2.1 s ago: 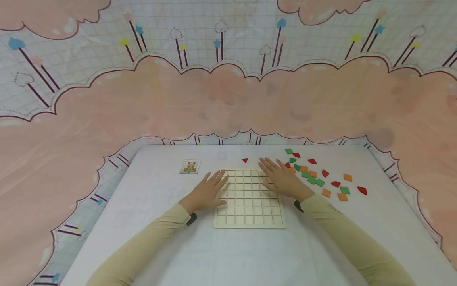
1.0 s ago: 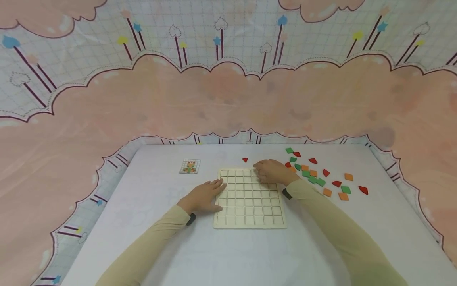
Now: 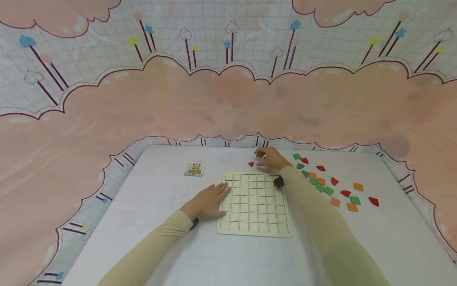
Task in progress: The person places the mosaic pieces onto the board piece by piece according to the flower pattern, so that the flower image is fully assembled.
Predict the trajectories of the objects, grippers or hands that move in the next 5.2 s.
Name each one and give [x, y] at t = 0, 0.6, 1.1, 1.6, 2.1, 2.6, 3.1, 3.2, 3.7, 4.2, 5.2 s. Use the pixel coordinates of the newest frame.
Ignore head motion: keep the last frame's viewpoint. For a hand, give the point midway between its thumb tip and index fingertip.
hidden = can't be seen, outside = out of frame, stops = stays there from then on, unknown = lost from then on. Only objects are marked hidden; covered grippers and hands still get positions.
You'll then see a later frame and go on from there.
small red triangle piece: [251, 164] [251, 164] [252, 164] [252, 164] [253, 162] [256, 158] [254, 177] [254, 179] [253, 182] stops
right hand: [250, 159] [247, 164] [246, 166] [247, 166] [248, 164] [252, 161] [249, 179] [249, 181] stops

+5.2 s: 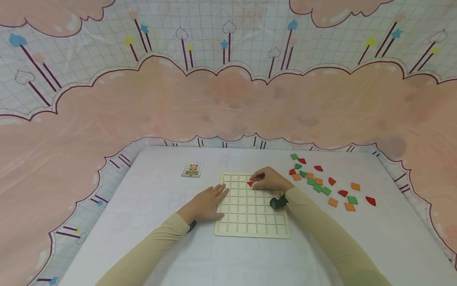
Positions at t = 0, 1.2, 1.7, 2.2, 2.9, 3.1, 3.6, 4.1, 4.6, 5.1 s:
red quarter-circle piece: [292, 172] [292, 172] [292, 172] [293, 171] [292, 172] [292, 172] [292, 172] [282, 173] [262, 183] [259, 184]
right hand: [246, 184] [290, 167] [288, 168] [289, 170] [287, 173] [287, 173] [288, 173] [278, 175] [259, 183] [255, 185]

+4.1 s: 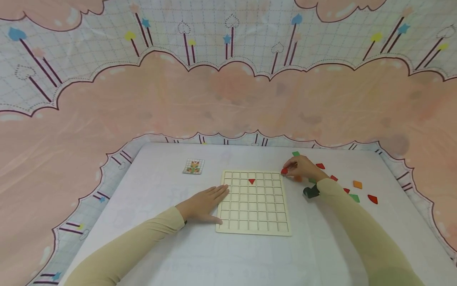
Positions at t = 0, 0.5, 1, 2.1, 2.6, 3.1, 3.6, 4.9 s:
red quarter-circle piece: [284, 171] [264, 180] [261, 182] stops
right hand: [280, 172] [260, 180] [256, 182] [248, 181] [246, 182] [248, 180] [275, 162] [315, 166]

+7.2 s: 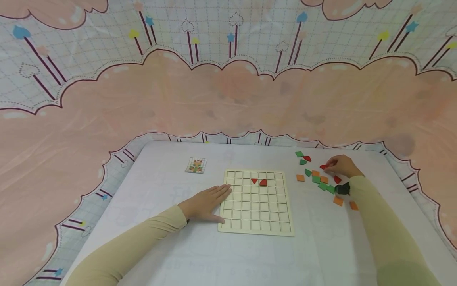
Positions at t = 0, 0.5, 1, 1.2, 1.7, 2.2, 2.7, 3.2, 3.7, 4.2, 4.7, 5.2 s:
red quarter-circle piece: [324, 167] [321, 169] [321, 168] [322, 168] [323, 169] [322, 168] [323, 168] [304, 164] [268, 171] [252, 179] [247, 182] [246, 182]
right hand: [320, 170] [317, 171] [313, 170] [315, 170] [316, 170] [316, 169] [316, 168] [298, 166] [263, 172] [246, 179] [241, 182] [242, 181]

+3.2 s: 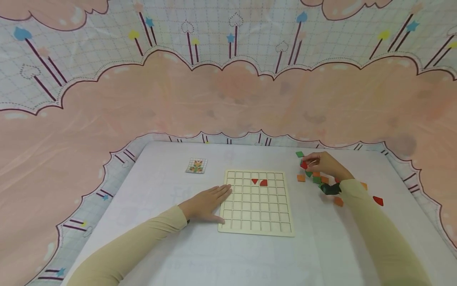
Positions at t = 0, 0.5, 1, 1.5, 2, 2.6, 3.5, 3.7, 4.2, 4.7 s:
red quarter-circle piece: [304, 164] [269, 172] [252, 179] [247, 182] stops
right hand: [299, 166] [263, 172] [246, 179] [241, 182] [242, 182] [242, 182] [277, 169] [295, 169] [307, 174] [298, 176]

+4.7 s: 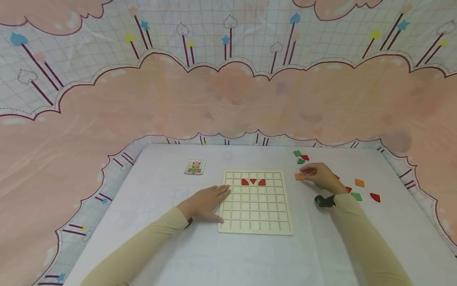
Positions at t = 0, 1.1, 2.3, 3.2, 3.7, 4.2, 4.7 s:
orange square piece: [299, 176] [298, 177] [283, 176] [262, 189] stops
right hand: [296, 175] [293, 179] [278, 178] [257, 190] [259, 190] [263, 186] [297, 174]

